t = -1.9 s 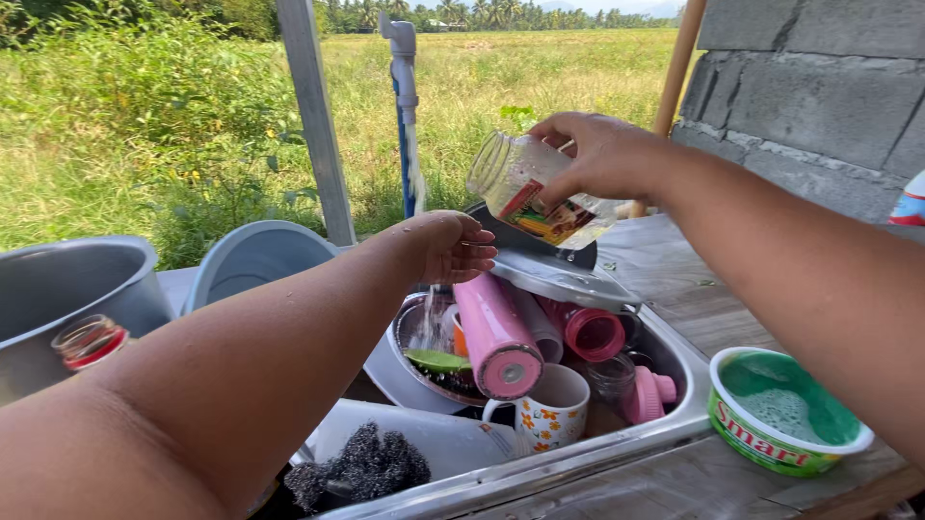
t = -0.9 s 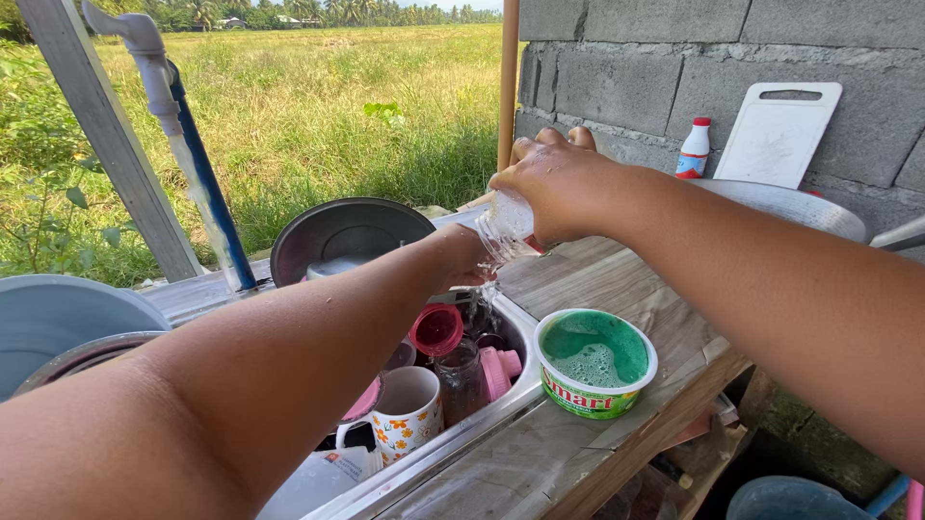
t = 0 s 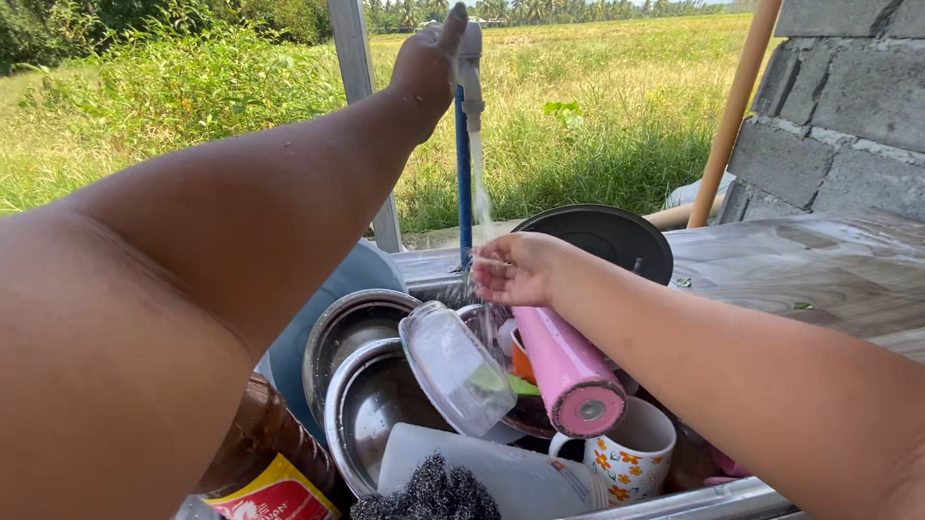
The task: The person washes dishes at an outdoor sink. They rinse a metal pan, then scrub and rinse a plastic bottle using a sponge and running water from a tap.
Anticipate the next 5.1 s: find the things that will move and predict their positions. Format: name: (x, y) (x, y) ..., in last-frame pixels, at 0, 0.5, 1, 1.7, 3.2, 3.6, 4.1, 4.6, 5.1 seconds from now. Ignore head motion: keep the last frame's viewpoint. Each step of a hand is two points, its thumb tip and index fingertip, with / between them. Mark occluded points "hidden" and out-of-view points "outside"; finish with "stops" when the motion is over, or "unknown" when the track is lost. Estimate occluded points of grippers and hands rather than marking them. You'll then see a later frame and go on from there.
clear plastic jar with red and yellow label: (457, 367) (457, 367) (457, 367) (457, 367) (480, 351) (468, 392) (486, 388) (457, 400) (491, 360)
green sponge: hidden hidden hidden (899, 460) (505, 331) (462, 337) (537, 312) (523, 352) (548, 352)
left hand: (458, 10)/(470, 51) (422, 19)/(451, 39) (842, 381)/(819, 367) (841, 423)/(844, 437) (475, 315)/(456, 307) (467, 339)/(473, 311) (491, 374)/(472, 339) (505, 419)/(470, 355) (503, 414)/(471, 301)
right hand: (485, 247)/(474, 255) (510, 248)/(495, 253) outside (913, 508)/(905, 489) (510, 332)/(502, 297) (492, 325)/(466, 316) (521, 267)/(511, 282) (494, 290)/(487, 312) (516, 280)/(520, 323)

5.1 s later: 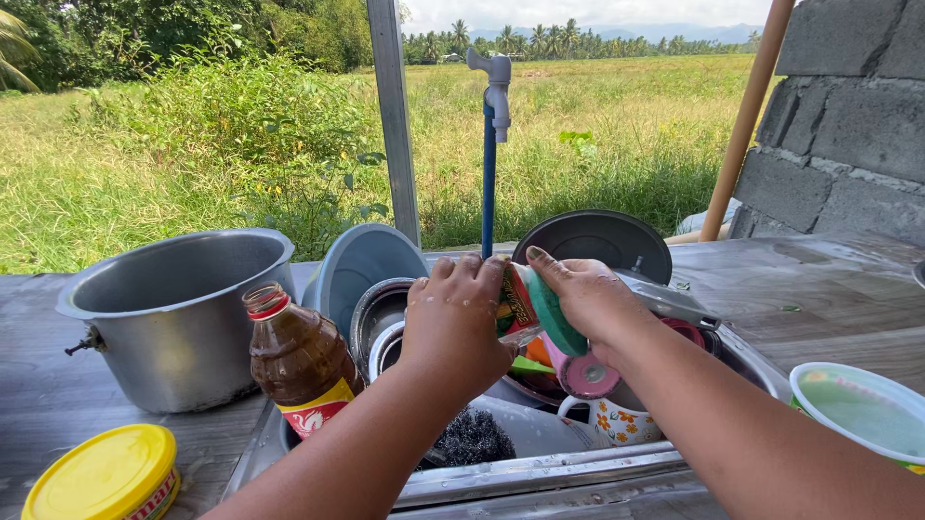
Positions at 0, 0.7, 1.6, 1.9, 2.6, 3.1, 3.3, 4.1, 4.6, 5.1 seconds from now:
clear plastic jar with red and yellow label: (510, 315) (488, 361) (492, 349) (508, 360) (493, 349) (521, 362) (492, 319) (519, 327) (487, 305) (490, 308)
green sponge: (555, 313) (566, 347) (542, 280) (526, 278) (551, 289) (529, 289) (501, 329) (548, 291) (522, 343) (548, 316)
left hand: (520, 351)/(498, 264) (540, 360)/(508, 320) (524, 343)/(482, 310) (537, 355)/(501, 319) (522, 335)/(494, 317) (505, 300)/(520, 296) (473, 276)/(500, 278) (490, 272)/(515, 284) (455, 267)/(498, 271) (451, 285)/(479, 292)
right hand: (531, 255)/(533, 293) (539, 274)/(526, 300) (544, 298)/(551, 268) (539, 291)/(540, 267) (553, 285)/(554, 272) (521, 288)/(532, 272) (497, 339)/(509, 319) (548, 293)/(534, 286) (536, 339)/(526, 308) (548, 309)/(547, 284)

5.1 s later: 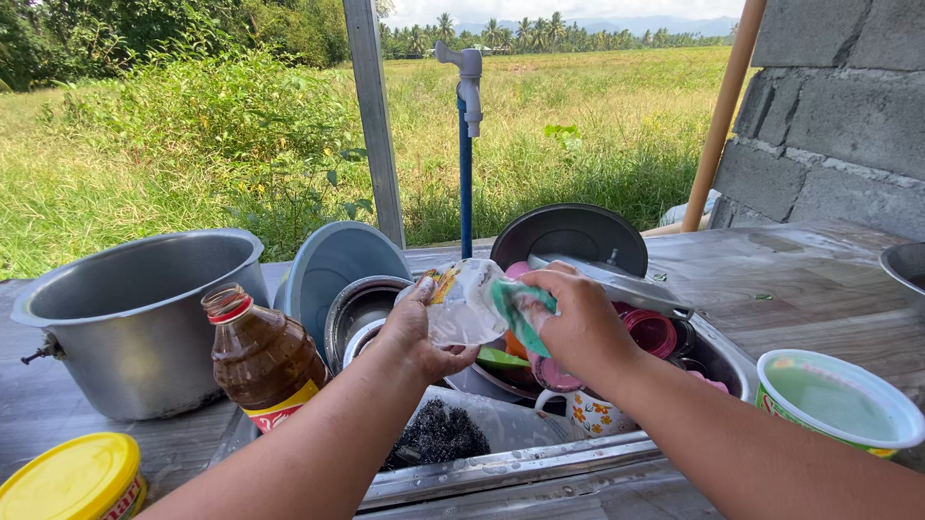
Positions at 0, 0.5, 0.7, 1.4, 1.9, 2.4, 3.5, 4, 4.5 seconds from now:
clear plastic jar with red and yellow label: (465, 303) (483, 302) (482, 300) (495, 304) (488, 316) (473, 309) (475, 319) (439, 312) (400, 283)
green sponge: (522, 311) (567, 212) (514, 253) (503, 299) (486, 307) (472, 303) (465, 321) (432, 321) (400, 293)
left hand: (427, 281)/(456, 288) (486, 334)/(457, 263) (485, 337)/(462, 263) (490, 348)/(488, 261) (477, 339)/(463, 280) (415, 277)/(459, 307) (439, 294)/(453, 320) (402, 298)/(413, 314) (367, 278)/(367, 284)
right hand: (522, 303)/(521, 278) (587, 204)/(596, 182) (535, 254)/(538, 234) (546, 309)/(517, 300) (527, 330)/(511, 324) (549, 309)/(514, 312) (527, 347)/(528, 334) (587, 321)/(570, 314) (513, 346)/(497, 340)

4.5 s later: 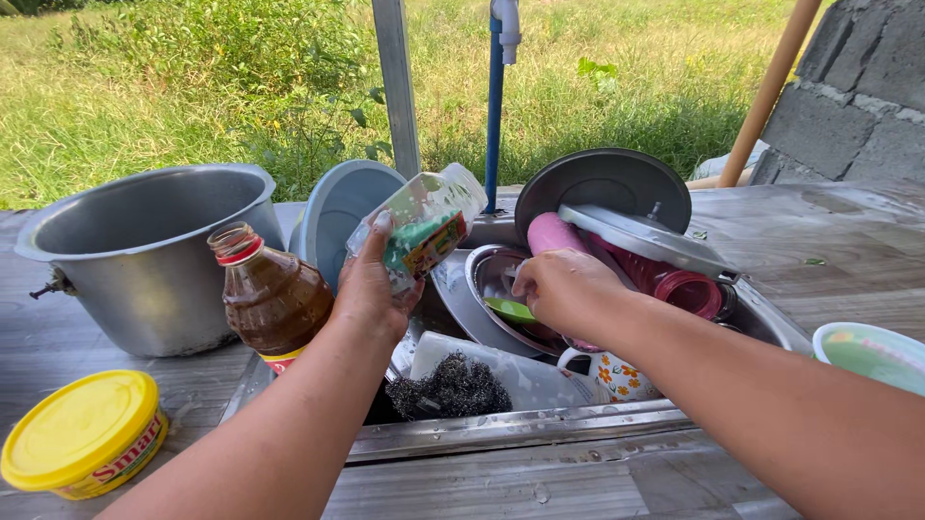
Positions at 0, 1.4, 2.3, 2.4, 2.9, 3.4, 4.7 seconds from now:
clear plastic jar with red and yellow label: (419, 228) (457, 258) (456, 265) (462, 260) (486, 273) (473, 259) (481, 280)
green sponge: (419, 238) (454, 268) (448, 272) (451, 269) (454, 280) (441, 265) (448, 284)
lime green plastic serving spoon: (513, 309) (577, 319) (671, 285) (736, 219) (613, 292) (618, 277) (692, 327)
left hand: (384, 221)/(384, 228) (416, 250)/(425, 255) (407, 253)/(424, 262) (408, 252)/(426, 259) (420, 238)/(452, 264) (406, 228)/(443, 250) (425, 240)/(468, 283)
right hand: (538, 301)/(521, 293) (646, 309)/(655, 314) (701, 281)/(694, 270) (756, 231)/(738, 214) (593, 251)/(589, 229) (578, 255)/(575, 254) (587, 291)/(578, 281)

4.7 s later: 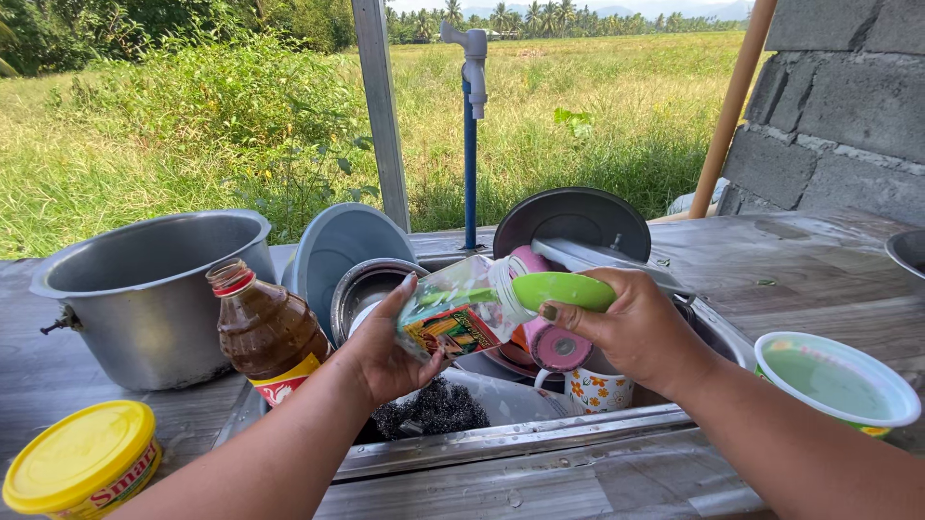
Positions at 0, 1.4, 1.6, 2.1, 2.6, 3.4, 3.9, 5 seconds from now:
clear plastic jar with red and yellow label: (460, 309) (468, 308) (476, 306) (471, 301) (465, 300) (467, 284) (469, 296) (459, 285)
green sponge: (429, 313) (423, 318) (433, 317) (420, 314) (415, 309) (426, 294) (419, 306) (407, 295)
lime green plastic serving spoon: (526, 292) (541, 281) (543, 272) (546, 278) (542, 282) (538, 255) (546, 268) (538, 263)
left hand: (408, 274)/(448, 313) (437, 265)/(457, 312) (434, 271)/(463, 319) (436, 263)/(459, 310) (427, 263)/(450, 305) (424, 257)/(454, 293) (432, 262)/(457, 300) (422, 251)/(443, 291)
right hand: (547, 312)/(541, 304) (569, 286)/(559, 281) (570, 267)/(558, 258) (580, 267)/(564, 261) (576, 271)/(563, 265) (571, 237)/(560, 229) (580, 249)/(563, 245) (585, 246)/(568, 244)

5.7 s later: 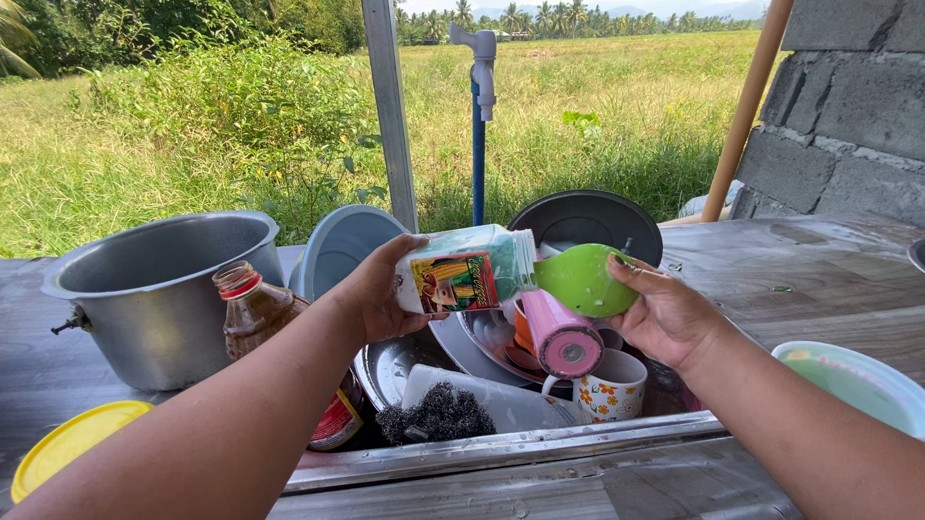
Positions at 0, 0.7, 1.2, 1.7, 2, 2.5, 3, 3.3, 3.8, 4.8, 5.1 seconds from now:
clear plastic jar with red and yellow label: (462, 272) (434, 260) (445, 288) (454, 282) (467, 302) (469, 322) (468, 306) (449, 332) (442, 348) (485, 326) (474, 339)
green sponge: (488, 260) (500, 379) (494, 390) (536, 257) (542, 294) (538, 282) (522, 288) (519, 296) (509, 281) (549, 294) (556, 291)
lime green plastic serving spoon: (549, 274) (574, 368) (547, 419) stops
left hand: (420, 236)/(445, 267) (388, 244)/(407, 262) (394, 275)/(417, 295) (419, 271)/(423, 273) (458, 307)/(436, 276) (483, 353)/(461, 294) (486, 349)/(472, 272) (470, 348)/(464, 290) (432, 308)/(477, 322) (514, 361)/(476, 300) (498, 323)/(482, 334)
right hand: (618, 260)/(598, 255) (617, 338)/(617, 323) (511, 395)/(501, 387) (533, 264)/(521, 270) (527, 275)/(516, 290) (526, 275)/(515, 269) (527, 273)/(524, 285) (526, 296)/(513, 282) (534, 290)/(511, 278) (531, 268)/(520, 289) (545, 280)/(529, 278)

